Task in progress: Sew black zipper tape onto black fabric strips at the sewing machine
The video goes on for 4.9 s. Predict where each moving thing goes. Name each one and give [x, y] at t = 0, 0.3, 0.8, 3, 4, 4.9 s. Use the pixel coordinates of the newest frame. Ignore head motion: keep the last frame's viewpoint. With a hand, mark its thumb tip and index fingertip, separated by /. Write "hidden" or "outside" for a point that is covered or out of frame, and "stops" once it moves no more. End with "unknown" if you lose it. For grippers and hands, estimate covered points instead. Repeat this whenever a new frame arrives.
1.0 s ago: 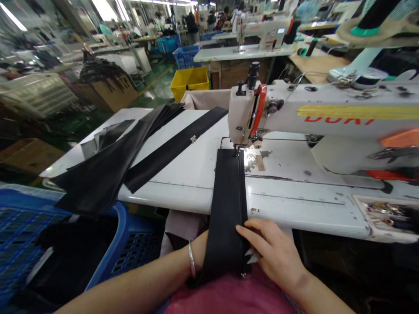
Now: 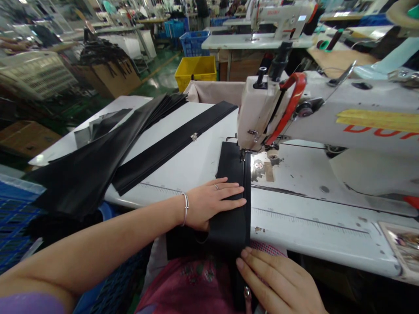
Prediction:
black fabric strip with zipper: [232, 222] [233, 214] [233, 206] [231, 194] [231, 158] [229, 143]
metal thread snips: [262, 313] [263, 303] [265, 287] hidden [251, 247] [255, 206]
left hand: [213, 227]/[245, 202] [214, 221]/[246, 197] [217, 215]/[246, 192] [225, 234]/[235, 249] [218, 205]/[246, 189] [232, 195]/[244, 188]
right hand: [264, 295]/[241, 268] [264, 278]/[244, 256] [267, 268]/[246, 249] [254, 155]/[258, 153] [257, 234]/[244, 222] [255, 199]/[246, 189]

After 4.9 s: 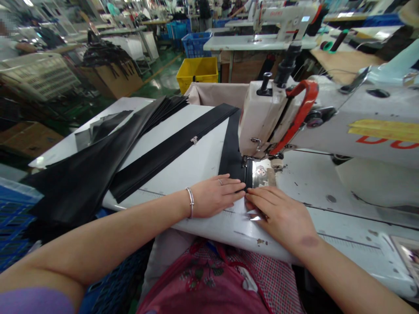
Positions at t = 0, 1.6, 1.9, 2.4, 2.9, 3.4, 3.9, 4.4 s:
black fabric strip with zipper: [230, 148] [231, 135] stops
black fabric strip with zipper: [175, 149] [170, 148] [187, 203] [244, 235] [255, 237] [267, 240] [268, 238] [269, 234]
plain black fabric strip: hidden hidden hidden [106, 149] [156, 197] [190, 208] [225, 220] [227, 220]
metal thread snips: [257, 215] [259, 201] [195, 251] [251, 218] [254, 212] [258, 205] [260, 206] [262, 207]
left hand: [233, 204]/[246, 196] [201, 170]/[200, 153] [202, 183]/[200, 168] [145, 159]/[142, 151] [146, 204]/[157, 186] [185, 186]/[198, 168] [231, 194]/[250, 187] [231, 194]/[249, 188]
right hand: [257, 208]/[247, 197] [258, 197]/[249, 182] [203, 238]/[193, 218] [247, 218]/[258, 193] unknown

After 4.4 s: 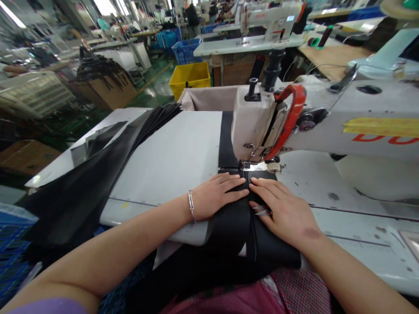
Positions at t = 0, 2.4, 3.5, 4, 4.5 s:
black fabric strip with zipper: [227, 140] [229, 127] [177, 159] stops
black fabric strip with zipper: [272, 242] [266, 223] [272, 275] [272, 272] hidden
plain black fabric strip: [229, 227] [226, 220] hidden [225, 251] [229, 240]
metal thread snips: [263, 212] hidden outside hidden hidden
left hand: [230, 200]/[248, 193] [238, 143]/[233, 141] unknown
right hand: [256, 203]/[251, 187] [251, 162]/[251, 160] outside outside unknown

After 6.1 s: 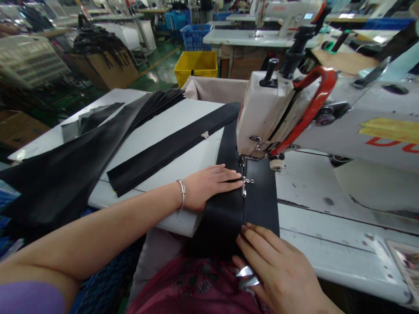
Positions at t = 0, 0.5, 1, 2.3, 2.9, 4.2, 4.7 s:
black fabric strip with zipper: [261, 196] [260, 218] [262, 222] [263, 198] [261, 185] [247, 163] [247, 160]
plain black fabric strip: [226, 201] [219, 200] [222, 203] [227, 191] [228, 168] [229, 144] [228, 138]
metal thread snips: [247, 277] [255, 188] hidden [250, 290] [251, 259] [251, 184] [249, 180]
left hand: [212, 205]/[243, 185] [223, 199]/[243, 181] [220, 213]/[246, 197] [210, 209]/[243, 190] [209, 211]/[243, 191] [235, 185]/[241, 171] [234, 181]/[241, 170]
right hand: [244, 260]/[235, 239] [251, 186]/[248, 183] [251, 180]/[257, 182] [241, 285]/[240, 247] [260, 242]/[241, 230] [249, 183]/[245, 170] [250, 180]/[246, 168]

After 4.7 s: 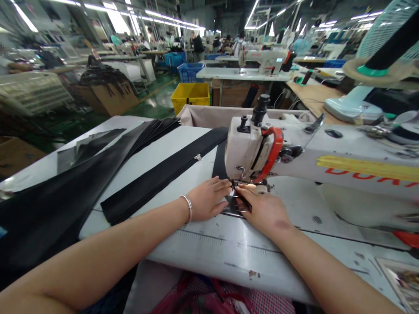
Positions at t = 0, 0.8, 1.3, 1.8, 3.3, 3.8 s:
black fabric strip with zipper: [169, 170] [186, 234] [230, 271] [259, 263] [257, 265] [257, 268]
black fabric strip with zipper: [238, 183] [226, 161] [226, 161] [226, 161] hidden hidden
plain black fabric strip: hidden hidden [87, 170] [134, 234] [215, 245] [212, 247]
metal thread snips: [243, 201] [198, 276] [236, 253] hidden [247, 230] [245, 229]
left hand: [228, 204]/[234, 191] [192, 218]/[187, 201] [132, 182]/[131, 175] [129, 231]/[141, 212] [221, 215]/[239, 206] [220, 217]/[237, 205]
right hand: [243, 202]/[239, 189] [205, 260]/[194, 241] [230, 250]/[238, 220] [263, 290]/[252, 267] [245, 223]/[242, 205] [244, 221]/[240, 204]

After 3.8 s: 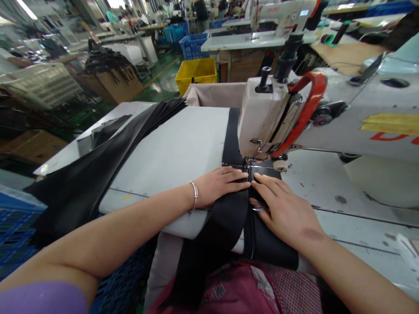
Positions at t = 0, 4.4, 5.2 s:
black fabric strip with zipper: [270, 243] hidden [268, 211]
plain black fabric strip: [224, 224] [228, 248] [232, 216]
metal thread snips: [258, 208] hidden [259, 292]
left hand: [231, 197]/[249, 185] [212, 248]/[249, 225] [221, 217]/[252, 197]

